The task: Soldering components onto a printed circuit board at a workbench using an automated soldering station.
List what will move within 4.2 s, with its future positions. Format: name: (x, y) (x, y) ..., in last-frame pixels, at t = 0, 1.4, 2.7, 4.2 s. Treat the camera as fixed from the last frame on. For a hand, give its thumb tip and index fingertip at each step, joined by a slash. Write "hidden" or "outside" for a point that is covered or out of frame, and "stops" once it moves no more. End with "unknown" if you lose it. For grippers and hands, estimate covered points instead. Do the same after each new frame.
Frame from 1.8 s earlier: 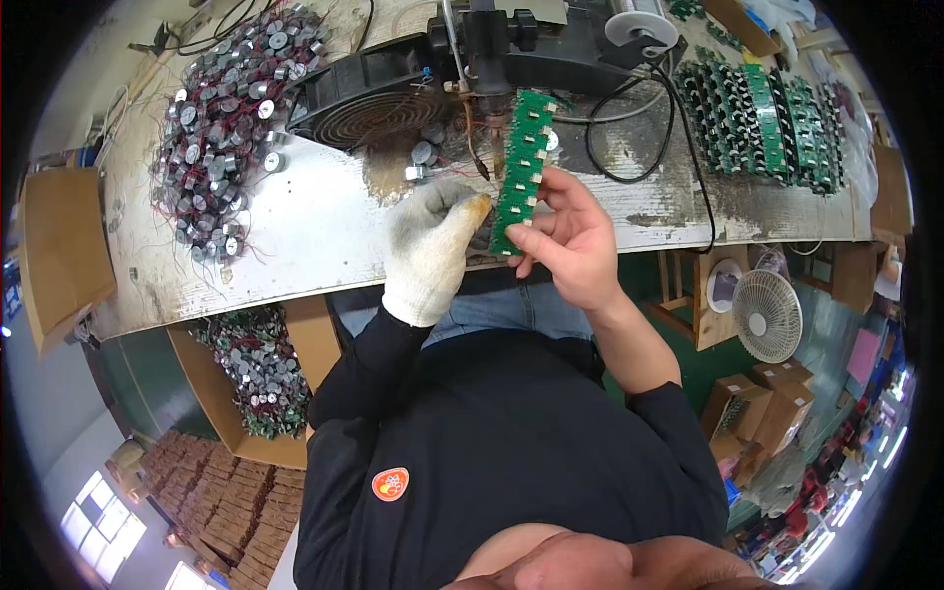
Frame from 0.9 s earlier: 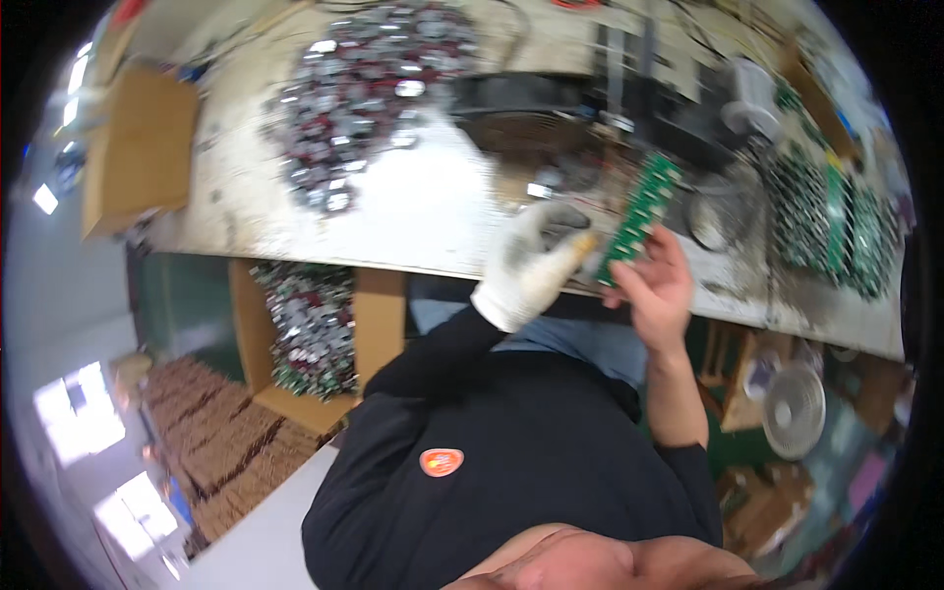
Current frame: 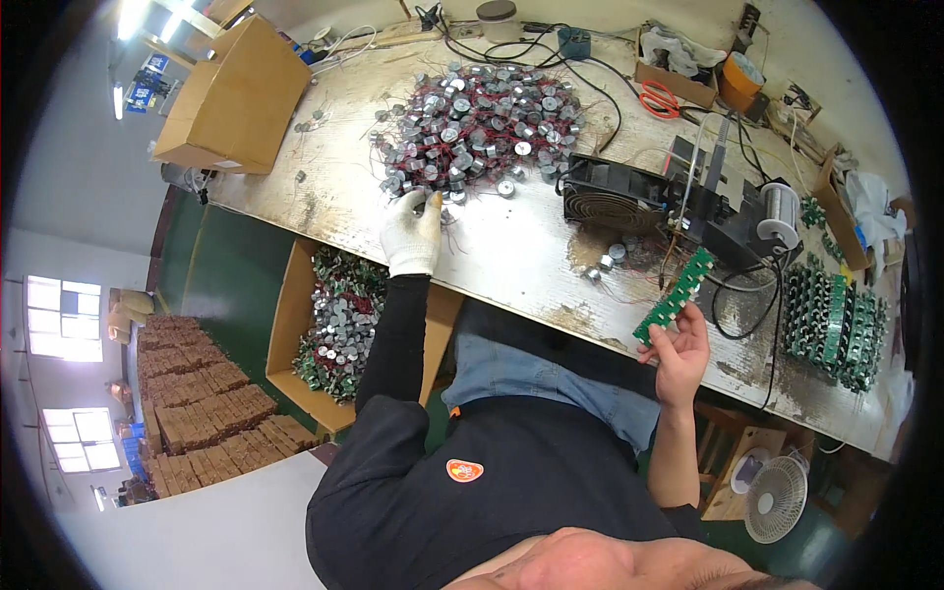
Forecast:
round silver wired component: (419, 208) (594, 272) hidden (609, 277)
left hand: (439, 195)/(421, 193) (628, 307)/(624, 311) (636, 301)/(633, 313) (457, 247)/(456, 232)

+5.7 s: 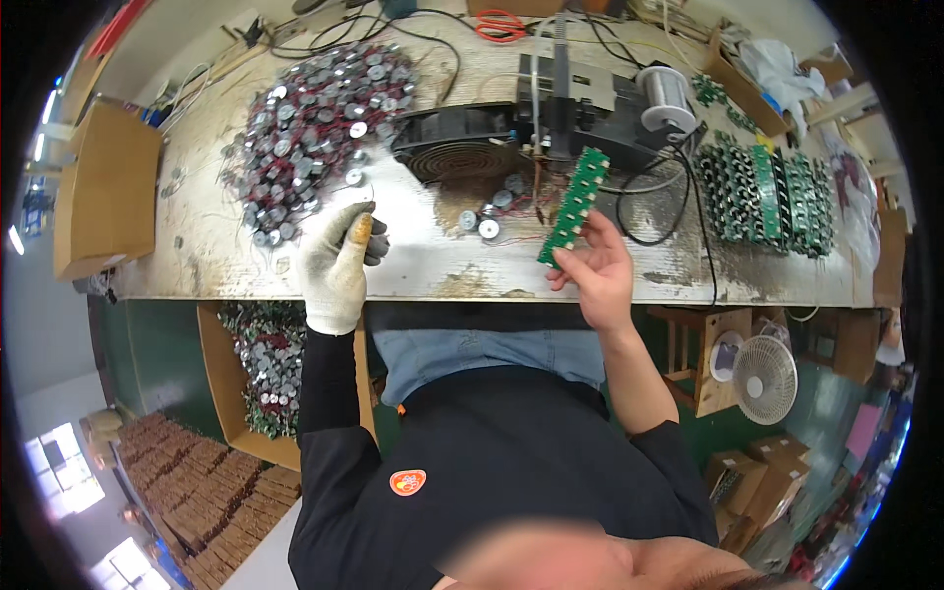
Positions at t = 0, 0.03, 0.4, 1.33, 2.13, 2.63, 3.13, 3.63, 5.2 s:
green circuit board strip: (574, 206) (573, 207) (574, 207) (576, 203) (576, 204) (584, 197) (589, 190) (587, 195) (619, 291)
left hand: (366, 223)/(373, 210) (375, 220)/(381, 206) (483, 255)/(484, 245) (524, 261)/(521, 254) (534, 264)/(531, 266) (525, 246)/(526, 252) (527, 238)/(525, 242) (526, 241)/(526, 245) (552, 326)/(548, 289)
right hand: (563, 255)/(578, 211) (562, 255)/(577, 211) (562, 258)/(578, 211) (566, 253)/(579, 205) (563, 253)/(578, 208) (569, 246)/(587, 200) (573, 239)/(592, 193) (570, 243)/(590, 197) (598, 338)/(621, 290)

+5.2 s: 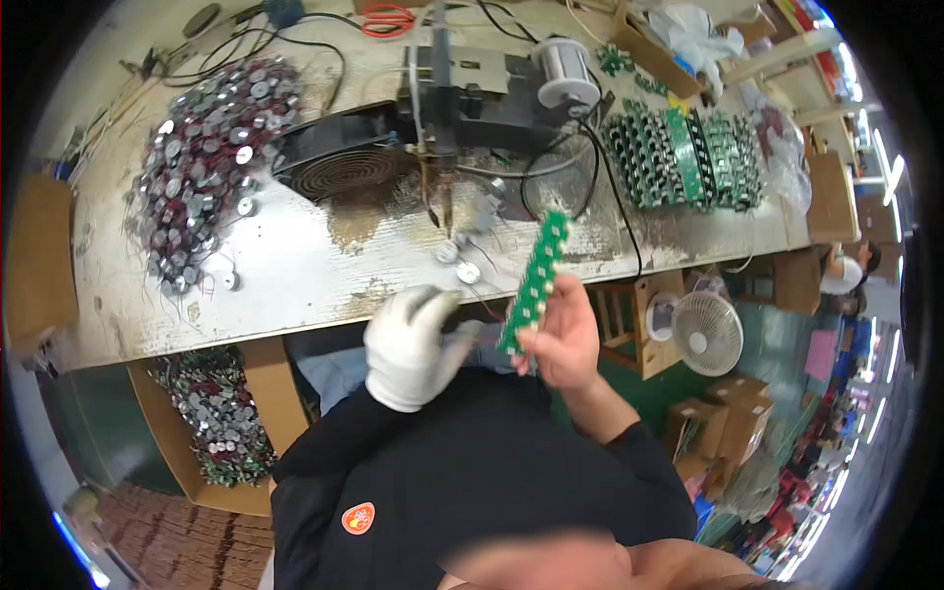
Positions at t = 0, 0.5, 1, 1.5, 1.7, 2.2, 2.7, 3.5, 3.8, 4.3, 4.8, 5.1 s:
green circuit board strip: (534, 282) (440, 374) (242, 287) (226, 260) (217, 277) (198, 273) (204, 273) (219, 256) (233, 239) (223, 254) (226, 239) (233, 237)
left hand: (470, 329)/(458, 293) (460, 380)/(446, 366) (262, 286)/(260, 266) (237, 267)/(245, 248) (229, 276)/(233, 252) (219, 264)/(214, 245) (216, 276)/(206, 251) (206, 286)/(210, 254) (207, 272)/(215, 247) (213, 283)/(207, 263) (210, 268)/(207, 255) (213, 277)/(202, 264)
right hand: (520, 334)/(536, 280) (505, 328)/(485, 331) (298, 235)/(296, 245) (275, 219)/(276, 233) (250, 242)/(254, 254) (235, 223)/(236, 250) (228, 238)/(233, 235) (226, 240)/(234, 229) (232, 232)/(232, 229) (220, 252)/(234, 231) (217, 240)/(222, 218) (224, 251)/(236, 218)

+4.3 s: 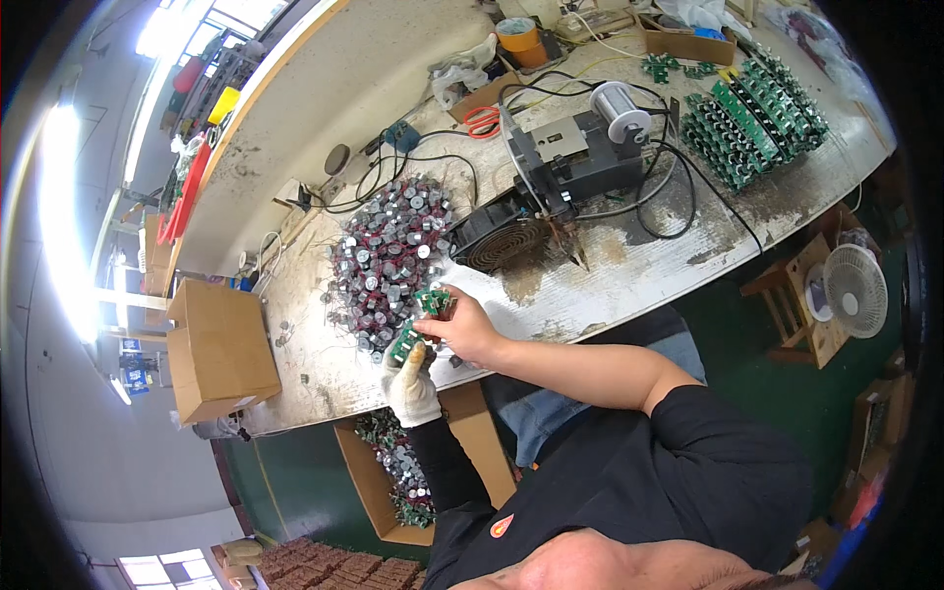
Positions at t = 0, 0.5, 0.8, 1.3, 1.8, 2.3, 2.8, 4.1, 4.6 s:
green circuit board strip: (419, 324) (420, 314) (425, 312) (416, 315) (380, 382) (406, 512) hidden hidden hidden
green circuit board strip: (748, 124) (748, 124) (748, 124) (748, 124) (748, 124) (748, 124) (748, 124) (743, 106) (661, 266)
round silver wired component: (352, 413) (352, 413) (352, 413) (352, 413) (352, 413) (352, 413) hidden hidden (474, 314)
left hand: (414, 346)/(407, 334) (410, 336)/(405, 329) (413, 343)/(403, 336) (434, 337)/(416, 314) (387, 383)/(382, 375) (408, 505)/(413, 512) (452, 339)/(420, 338) (452, 304)/(450, 295) (521, 313)/(524, 309)
right hand: (417, 323)/(425, 307) (413, 314)/(413, 299) (420, 323)/(424, 298) (410, 334)/(422, 294) (482, 392)/(466, 364) (515, 449)/(507, 440) (575, 424)/(562, 408) (750, 111)/(750, 95) (669, 264)/(665, 251)

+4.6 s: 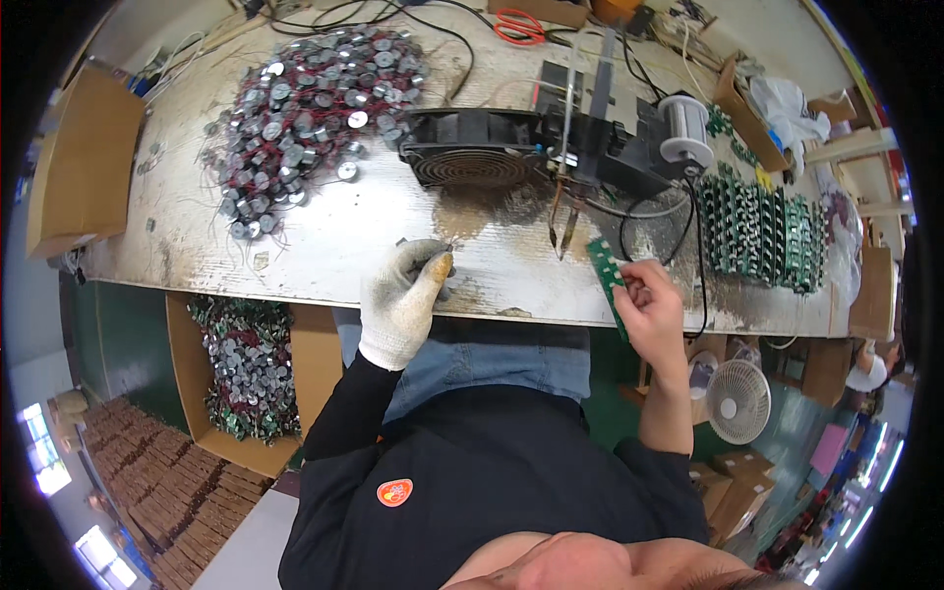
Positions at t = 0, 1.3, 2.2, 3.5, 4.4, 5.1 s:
green circuit board strip: (612, 288) (554, 307) (552, 316) (577, 285) (585, 280) (573, 277)
round silver wired component: (403, 245) hidden hidden (487, 223) stops
round silver wired component: (348, 171) (348, 171) (348, 171) (349, 196) hidden (436, 244)
left hand: (446, 259)/(447, 251) (528, 273)/(525, 272) (528, 270)/(523, 272) (371, 194)/(350, 181) (349, 212)/(340, 208) (481, 267)/(478, 264)
right hand: (621, 290)/(623, 276) (558, 303)/(567, 288) (556, 312)/(564, 296) (586, 270)/(593, 276) (593, 267)/(599, 269) (573, 286)/(580, 263)

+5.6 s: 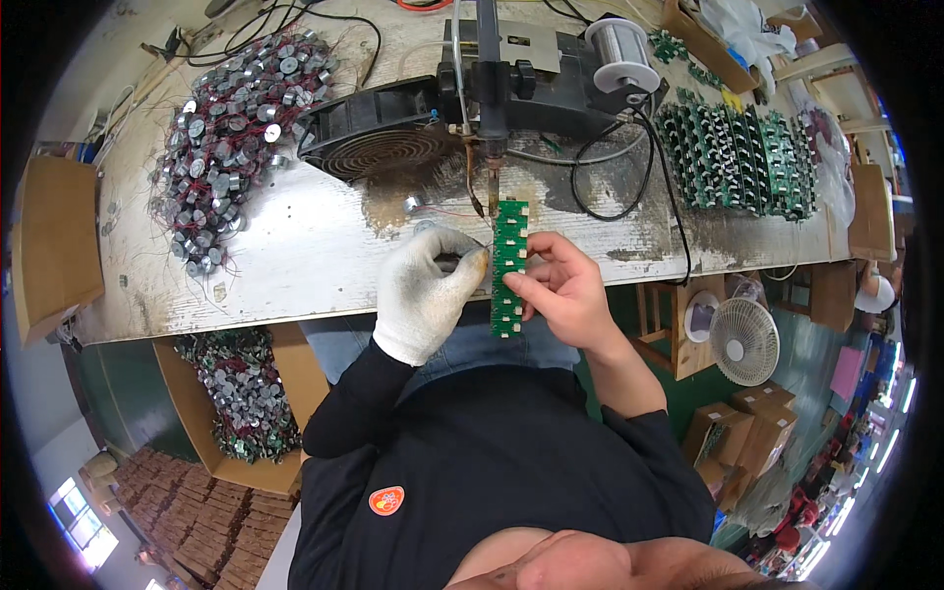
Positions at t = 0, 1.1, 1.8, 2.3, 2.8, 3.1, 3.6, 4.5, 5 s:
green circuit board strip: (509, 268) (506, 269) (505, 271) (509, 269) (505, 266) (523, 239) (519, 238) (515, 234) (506, 233)
round silver wired component: (423, 229) hidden hidden hidden hidden (446, 222) (437, 220) stops
left hand: (480, 255)/(474, 258) (479, 254)/(469, 254) (474, 248)/(466, 251) (477, 245)/(468, 248) (469, 250)/(456, 242) (354, 211)/(334, 191) (307, 178)/(286, 181) (306, 225)/(296, 217) (425, 257)/(428, 252)
right hand: (514, 281)/(514, 253) (509, 281)/(511, 256) (507, 284)/(510, 257) (511, 283)/(514, 256) (506, 279)/(511, 253) (527, 243)/(529, 218) (525, 242)/(525, 217) (513, 252)/(521, 213) (506, 262)/(515, 212)

